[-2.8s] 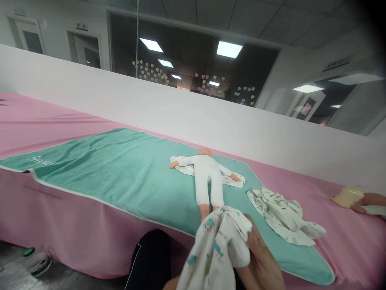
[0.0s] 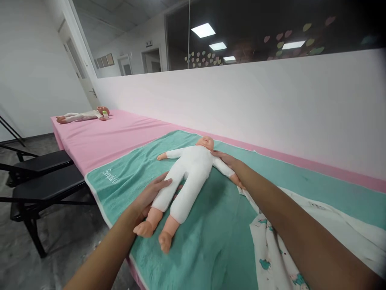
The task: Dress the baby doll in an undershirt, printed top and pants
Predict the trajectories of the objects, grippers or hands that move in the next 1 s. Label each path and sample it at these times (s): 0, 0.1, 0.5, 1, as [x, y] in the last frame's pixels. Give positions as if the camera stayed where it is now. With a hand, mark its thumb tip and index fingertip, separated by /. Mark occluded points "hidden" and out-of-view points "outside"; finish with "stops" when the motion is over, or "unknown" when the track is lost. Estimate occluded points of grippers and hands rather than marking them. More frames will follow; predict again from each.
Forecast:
white pants with teal print: [274, 258] [274, 258] [274, 258] [271, 250]
white undershirt with teal print: [338, 226] [338, 226] [338, 226] [283, 204]
left hand: [174, 180]/[176, 171] [174, 180]/[175, 171] [171, 192]/[167, 179] [289, 224]/[265, 198]
right hand: [210, 151]/[207, 153] [212, 152]/[210, 153] [335, 232]/[326, 216] outside

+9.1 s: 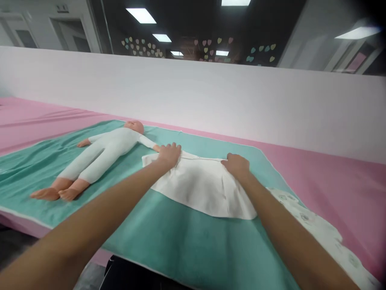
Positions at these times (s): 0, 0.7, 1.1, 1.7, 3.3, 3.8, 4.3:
baby doll with white cloth body: [113, 147] [113, 147] [113, 147] [113, 147] [109, 143] [187, 158] [209, 179]
white top with green print: [202, 185] [196, 179] [193, 176] [198, 175] [172, 159] stops
right hand: [225, 163]/[228, 163] [204, 167]/[207, 158] [187, 179]/[189, 171] [168, 191]/[166, 179] unknown

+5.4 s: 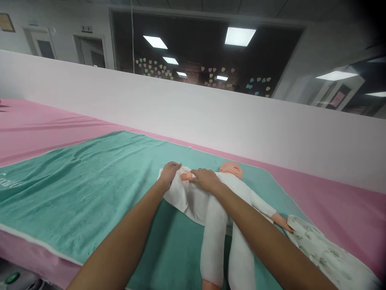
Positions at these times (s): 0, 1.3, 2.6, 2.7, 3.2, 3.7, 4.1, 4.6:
baby doll with white cloth body: [228, 205] [216, 199] [205, 199] [206, 198] [216, 204] [211, 211] stops
white top with green print: [190, 200] [247, 216] [247, 215] [247, 215] [249, 216] [239, 216] [239, 215] [242, 215]
left hand: [184, 165]/[182, 169] [201, 170]/[199, 174] unknown
right hand: [190, 179]/[191, 175] [229, 174]/[224, 177] [246, 201]/[248, 196] [247, 200]/[250, 196] [278, 189]/[260, 188] [259, 200]/[259, 204] [258, 204]/[264, 207] [270, 196]/[264, 195]

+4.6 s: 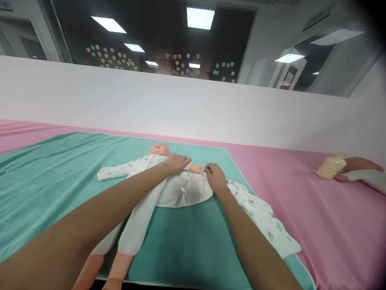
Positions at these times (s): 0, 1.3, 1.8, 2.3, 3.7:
white top with green print: [181, 189] [180, 179] [181, 184] [165, 169] [165, 175]
left hand: [183, 167]/[186, 164] [178, 163]/[182, 163] [190, 174]/[191, 165] [165, 154]/[165, 150] [163, 174]/[163, 164]
right hand: [208, 169]/[206, 169] [220, 160]/[217, 163] [206, 159]/[203, 163] [152, 211]/[152, 186] [183, 184]/[180, 176]

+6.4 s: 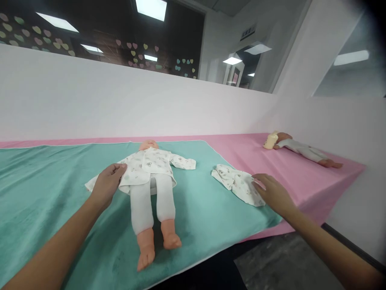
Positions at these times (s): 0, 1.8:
white pants with green print: [240, 184] outside
left hand: [129, 167]/[130, 171] outside
right hand: [255, 185]/[252, 179] outside

